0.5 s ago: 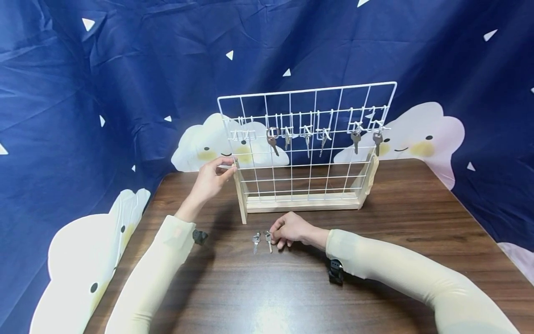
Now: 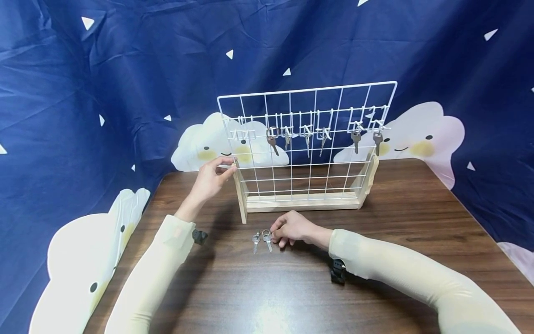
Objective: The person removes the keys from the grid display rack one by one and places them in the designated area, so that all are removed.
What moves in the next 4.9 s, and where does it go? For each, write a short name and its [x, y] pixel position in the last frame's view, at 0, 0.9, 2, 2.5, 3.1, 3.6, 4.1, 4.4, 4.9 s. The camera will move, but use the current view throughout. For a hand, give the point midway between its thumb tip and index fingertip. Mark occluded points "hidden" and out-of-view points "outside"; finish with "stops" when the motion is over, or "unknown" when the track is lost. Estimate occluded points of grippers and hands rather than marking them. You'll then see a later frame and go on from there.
right hand: [278, 234] [279, 221] [278, 201] [277, 189] [277, 177] [276, 166] [279, 156] [282, 150] [282, 147]

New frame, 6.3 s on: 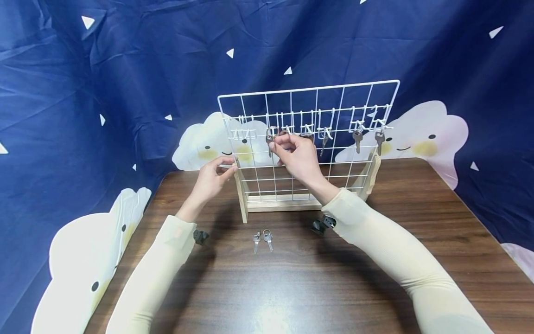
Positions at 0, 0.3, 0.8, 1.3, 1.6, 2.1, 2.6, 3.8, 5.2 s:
metal key with large ring: [270, 142] [270, 142] [270, 142] [269, 143] [270, 143] [271, 145] [273, 149] [274, 152] [273, 188]
right hand: [277, 144] [276, 144] [276, 144] [276, 143] [277, 143] [280, 147] [282, 149] [284, 153] [281, 185]

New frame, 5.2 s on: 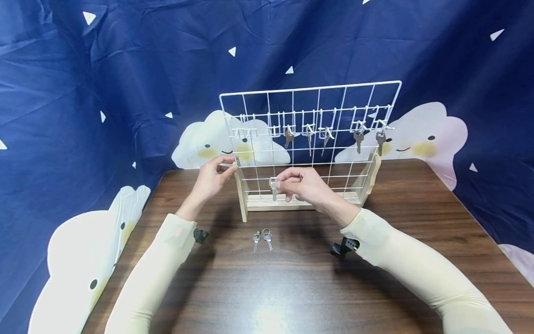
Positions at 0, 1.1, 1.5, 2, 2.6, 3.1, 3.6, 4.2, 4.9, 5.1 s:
metal key with large ring: [274, 187] [275, 211] [277, 218] [278, 228] [281, 235] stops
right hand: [282, 184] [284, 209] [285, 217] [288, 226] [291, 234] [291, 234] [292, 233] [293, 224] [292, 215] [291, 212]

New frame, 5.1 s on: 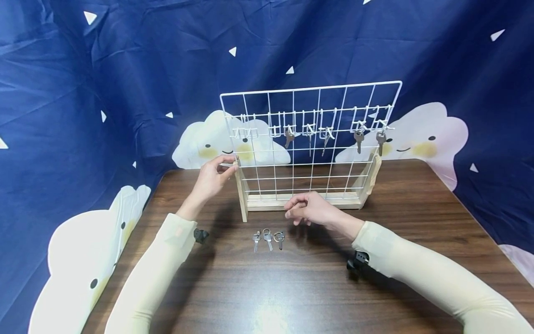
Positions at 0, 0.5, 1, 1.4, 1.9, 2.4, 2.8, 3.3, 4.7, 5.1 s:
right hand: [292, 212] [292, 204] [292, 196] [291, 189] [289, 179] [290, 164] [294, 154] [297, 147] [295, 141] [295, 140]

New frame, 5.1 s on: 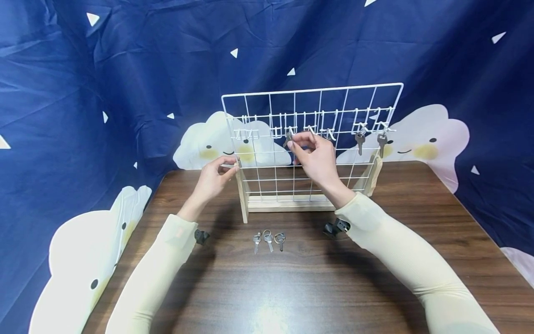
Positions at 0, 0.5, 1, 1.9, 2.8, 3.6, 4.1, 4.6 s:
silver key with ring: [289, 140] [288, 141] [290, 144] [293, 150] [294, 157] [294, 177] [293, 189] [293, 197]
right hand: [296, 141] [297, 140] [299, 143] [303, 147] [304, 154] [304, 174] [301, 184] [301, 193]

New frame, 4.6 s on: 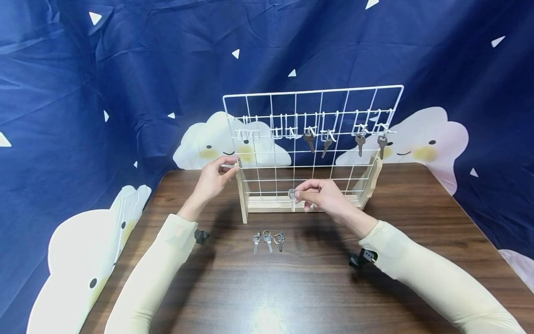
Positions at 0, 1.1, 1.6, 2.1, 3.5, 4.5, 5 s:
silver key with ring: [293, 198] [293, 215] [293, 223] [292, 230] [295, 239] stops
right hand: [301, 194] [302, 209] [301, 219] [301, 227] [303, 235] [304, 227] [304, 217]

